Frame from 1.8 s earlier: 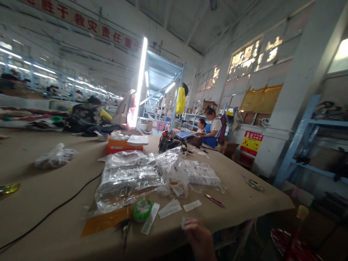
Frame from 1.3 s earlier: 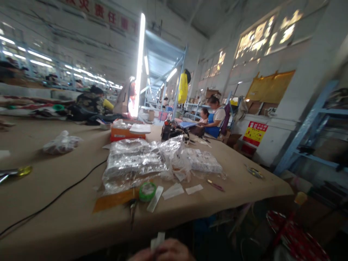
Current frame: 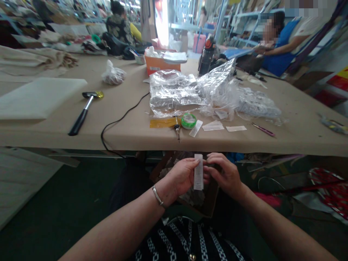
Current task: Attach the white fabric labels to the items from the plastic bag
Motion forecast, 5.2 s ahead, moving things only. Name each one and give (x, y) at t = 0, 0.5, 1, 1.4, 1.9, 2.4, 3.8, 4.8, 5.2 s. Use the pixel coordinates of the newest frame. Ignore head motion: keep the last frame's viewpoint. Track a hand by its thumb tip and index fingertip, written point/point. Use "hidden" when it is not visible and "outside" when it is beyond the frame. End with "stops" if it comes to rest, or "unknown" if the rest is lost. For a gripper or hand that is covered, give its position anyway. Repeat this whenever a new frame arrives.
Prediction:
white fabric label: (198, 173) (197, 180) (198, 186) (194, 179) (192, 180) (189, 179) (178, 153) (179, 150) hidden
left hand: (202, 161)/(207, 162) (204, 169)/(206, 172) (209, 177)/(208, 181) (203, 169)/(202, 174) (201, 169)/(201, 174) (198, 167)/(199, 172) (177, 147)/(179, 150) (176, 144)/(179, 147) (177, 153)/(179, 150)
right hand: (207, 170)/(206, 164) (201, 162)/(203, 165) (205, 178)/(199, 174) (201, 168)/(197, 157) (199, 169)/(194, 162) (196, 163)/(197, 164) (180, 147)/(181, 149) (181, 145)/(181, 147) (194, 141)/(192, 133)

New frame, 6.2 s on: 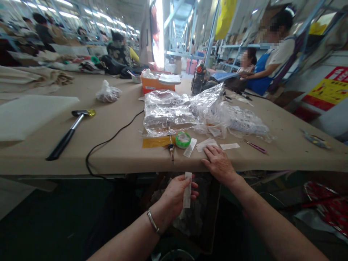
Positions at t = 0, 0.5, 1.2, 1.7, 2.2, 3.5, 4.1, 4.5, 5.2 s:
white fabric label: (188, 190) (191, 191) (192, 194) (191, 195) (193, 194) (187, 204) (182, 207) (181, 206) (175, 182)
white fabric label: (207, 145) (202, 169) hidden hidden hidden hidden hidden hidden hidden
white fabric label: hidden hidden hidden (229, 147) (210, 171) hidden hidden hidden hidden
left hand: (192, 177)/(193, 176) (196, 180)/(199, 179) (196, 182)/(198, 182) (194, 181)/(197, 181) (197, 182)/(201, 183) (194, 191)/(197, 195) (192, 196)/(193, 200) (190, 192)/(191, 197) (177, 176)/(178, 177)
right hand: (203, 159)/(204, 148) (206, 174)/(201, 174) (194, 201)/(190, 203) (226, 159)/(228, 149) (215, 177)/(212, 177) (190, 184)/(193, 186) (188, 193)/(183, 182) (188, 186)/(189, 185) (177, 174)/(178, 176)

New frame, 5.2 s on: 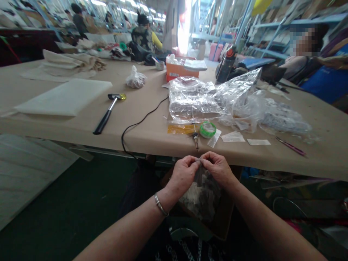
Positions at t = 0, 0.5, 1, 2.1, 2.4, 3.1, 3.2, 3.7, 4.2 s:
white fabric label: (198, 168) (198, 162) (197, 159) hidden hidden hidden hidden hidden hidden
white fabric label: hidden hidden hidden (214, 165) (213, 171) (219, 172) (219, 174) (216, 178) (217, 178)
white fabric label: hidden hidden hidden hidden (232, 136) (218, 179) (218, 180) hidden hidden
white fabric label: hidden hidden hidden hidden hidden hidden hidden (259, 142) (240, 159)
left hand: (201, 163)/(202, 164) (196, 154)/(199, 158) (195, 151)/(198, 155) (215, 158)/(219, 160) (215, 163)/(218, 164) (222, 167)/(225, 168) (223, 169)/(225, 169) stops
right hand: (201, 161)/(202, 163) (201, 154)/(201, 157) (200, 152)/(200, 155) (219, 175)/(215, 172) (225, 150)/(229, 139) (224, 184)/(219, 184) (223, 187)/(218, 187) (249, 153)/(254, 142) (246, 168)/(240, 166)

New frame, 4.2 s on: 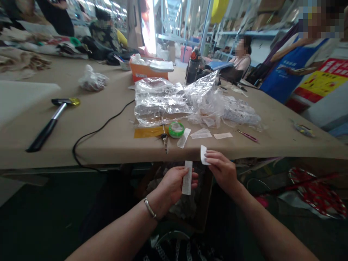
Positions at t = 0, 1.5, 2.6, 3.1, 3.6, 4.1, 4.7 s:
white fabric label: (187, 178) (185, 193) (180, 191) (180, 192) (177, 191) (168, 173) (166, 164)
left hand: (191, 170)/(194, 170) (191, 181)/(195, 183) (187, 177)/(190, 181) (185, 179)/(188, 181) (184, 176)/(187, 181) (170, 166)/(172, 167) (164, 157)/(167, 160)
right hand: (209, 163)/(204, 162) (190, 185)/(184, 179) (186, 178)/(180, 171) (185, 177)/(183, 172) (182, 174)/(184, 176) (170, 163)/(171, 165) (168, 157)/(169, 159)

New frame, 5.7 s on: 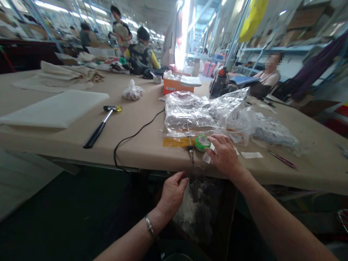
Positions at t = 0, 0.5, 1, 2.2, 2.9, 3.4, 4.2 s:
white fabric label: hidden (209, 155) (213, 176) (211, 197) (209, 199) stops
white fabric label: hidden hidden hidden hidden hidden (250, 162) (208, 206)
left hand: (188, 178)/(189, 174) (192, 187)/(195, 190) (208, 175)/(213, 180) (218, 188)/(219, 186) (214, 186)/(215, 186) (210, 188)/(212, 188) (212, 190)/(210, 189)
right hand: (206, 150)/(205, 143) (211, 167)/(209, 158) (219, 188)/(213, 187) (216, 204)/(210, 205) (223, 195)/(219, 186) (250, 170)/(248, 162) (213, 209)/(207, 208)

